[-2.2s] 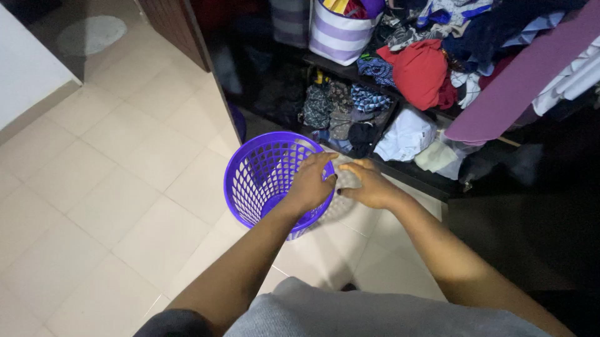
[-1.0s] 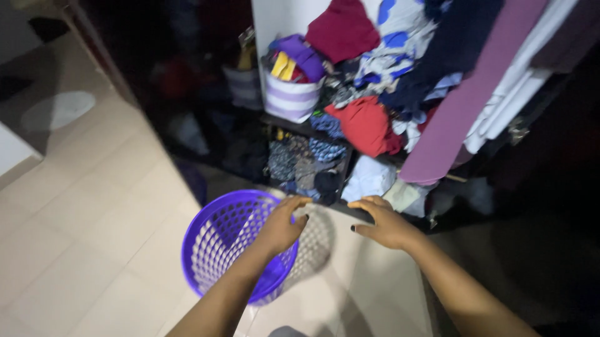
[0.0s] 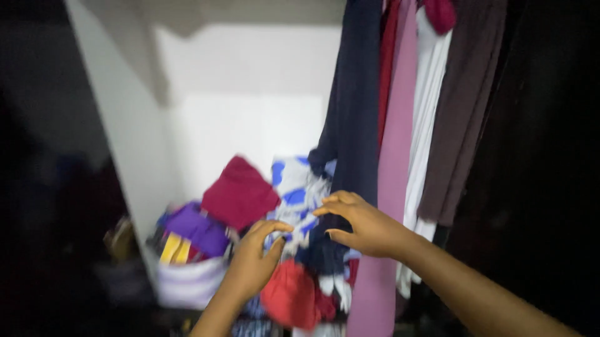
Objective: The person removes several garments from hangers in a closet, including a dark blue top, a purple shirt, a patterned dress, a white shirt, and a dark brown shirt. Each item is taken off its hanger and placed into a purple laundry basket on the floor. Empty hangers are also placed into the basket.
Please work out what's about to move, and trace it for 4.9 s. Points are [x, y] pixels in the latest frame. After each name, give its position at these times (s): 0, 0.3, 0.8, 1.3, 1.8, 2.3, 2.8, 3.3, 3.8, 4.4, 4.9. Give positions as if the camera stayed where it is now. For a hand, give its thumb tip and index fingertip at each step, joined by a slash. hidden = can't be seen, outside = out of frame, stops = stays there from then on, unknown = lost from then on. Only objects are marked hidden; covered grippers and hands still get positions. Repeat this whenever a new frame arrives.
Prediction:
dark blue top on hanger: [354, 131] [354, 131] [354, 131] [354, 131] [354, 127] [355, 125] [366, 123] [362, 118] [352, 129] [321, 151] [327, 153]
left hand: [281, 242]/[287, 230] [263, 210]/[269, 199] [267, 178]/[274, 170] [328, 109]/[333, 99] [370, 19]/[364, 7] [369, 17]/[365, 32] [374, 24]/[373, 31] [378, 15]/[371, 15] [358, 7]/[347, 6] [327, 37]/[328, 56] [340, 65]/[333, 61]
right hand: [331, 238]/[316, 215] [343, 166]/[331, 147] [375, 59]/[371, 27] [403, 28]/[412, 16] [374, 27]/[380, 28] [379, 22]/[376, 23] [367, 13]/[369, 15] outside [358, 4]/outside [323, 72]/[323, 57] [344, 65]/[339, 30]

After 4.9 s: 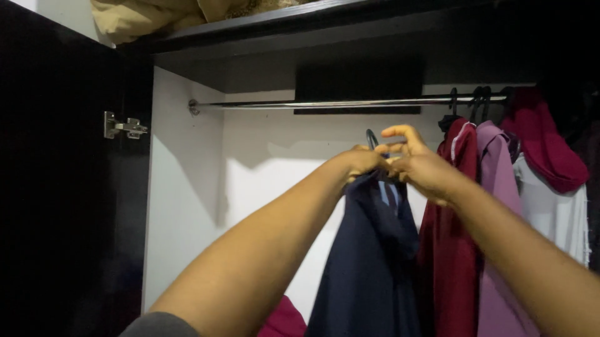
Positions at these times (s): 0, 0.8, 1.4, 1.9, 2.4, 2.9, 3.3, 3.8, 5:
dark blue top on hanger: [367, 262] [403, 239] [401, 236] [407, 243] [372, 267] outside outside outside outside
dark red garment on hanger: [450, 239] [445, 224] [443, 221] [447, 223] [425, 262] outside outside outside outside
left hand: [392, 168]/[386, 166] [415, 141]/[412, 149] [413, 136]/[416, 145] [414, 137]/[421, 146] [366, 145]/[373, 150] [345, 205]/[334, 219] [267, 258]/[269, 262] [197, 281]/[200, 287] outside
right hand: [391, 165]/[384, 133] [429, 122]/[430, 130] [435, 110]/[437, 110] [431, 110]/[433, 112] [372, 134]/[369, 133] [342, 212]/[336, 191] [302, 255]/[301, 244] outside outside

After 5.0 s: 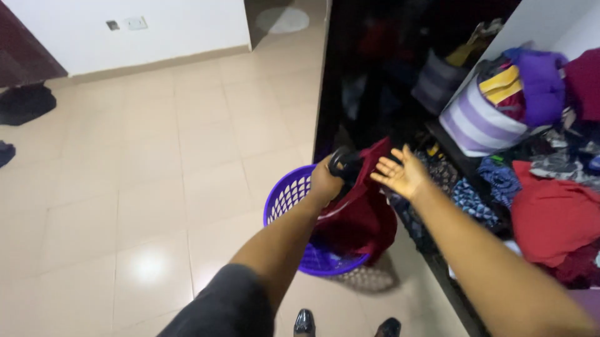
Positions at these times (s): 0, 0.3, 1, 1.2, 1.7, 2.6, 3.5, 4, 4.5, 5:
dark blue top on hanger: [339, 176] [324, 197] [328, 256] stops
dark red garment on hanger: [361, 215] [351, 229] [325, 275] stops
left hand: [341, 171]/[339, 157] [325, 206]/[323, 208] [366, 219]/[367, 216] [416, 196]/[415, 197] outside unknown
right hand: [407, 147]/[392, 151] [385, 190]/[378, 192] [381, 224]/[376, 215] [420, 209]/[415, 199] outside unknown

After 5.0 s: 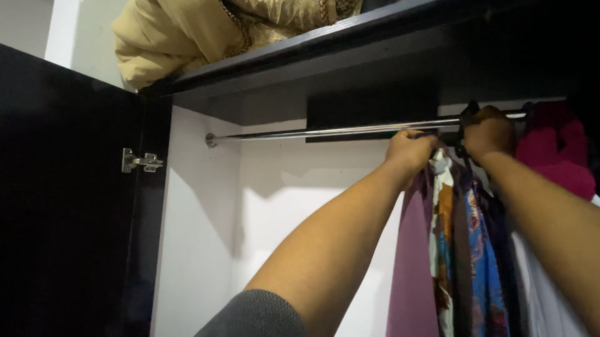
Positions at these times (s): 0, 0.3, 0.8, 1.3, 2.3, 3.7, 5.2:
mauve purple shirt on hanger: [412, 257] [417, 250] [408, 252] [350, 298] outside outside outside
black hanger with patterned scarves: [461, 234] [466, 245] [465, 255] [410, 313] stops
left hand: [434, 140]/[430, 142] [426, 130]/[435, 138] [409, 137]/[411, 128] [317, 159]/[322, 150] outside outside [436, 231]/[418, 198]
right hand: [466, 119]/[474, 120] [457, 120]/[471, 122] [443, 126]/[444, 120] [359, 184]/[390, 179] outside outside [418, 200]/[420, 194]

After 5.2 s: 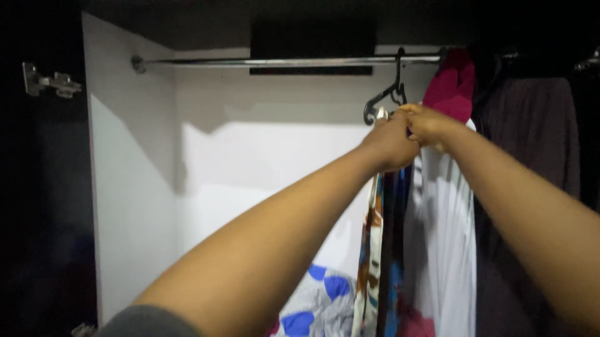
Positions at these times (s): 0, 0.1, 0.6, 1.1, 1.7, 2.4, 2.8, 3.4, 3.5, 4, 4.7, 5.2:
black hanger with patterned scarves: [386, 225] [386, 225] [397, 196] [403, 184] [337, 212] [138, 312] outside outside outside outside outside outside
left hand: [418, 145]/[401, 115] [431, 144]/[408, 105] [409, 125]/[400, 87] [392, 98]/[384, 79] [290, 116]/[292, 113] [22, 232]/[27, 238] outside outside outside outside outside outside
right hand: [396, 120]/[397, 115] [397, 117]/[395, 116] [397, 120]/[399, 104] [385, 120]/[413, 74] [349, 153]/[353, 159] outside outside outside outside outside outside outside

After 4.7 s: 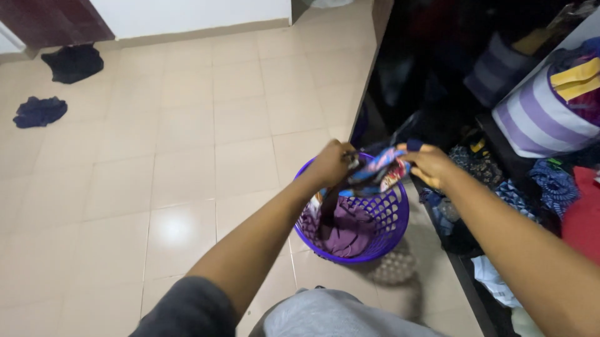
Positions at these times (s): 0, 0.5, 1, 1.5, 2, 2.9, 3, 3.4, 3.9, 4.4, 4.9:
black hanger with patterned scarves: [366, 178] [365, 219] [356, 245] hidden hidden hidden hidden hidden hidden hidden hidden
left hand: [350, 158]/[354, 152] [363, 179]/[369, 174] [440, 184]/[444, 178] outside unknown
right hand: [401, 157]/[397, 148] [393, 191]/[394, 174] [437, 195]/[430, 179] outside unknown

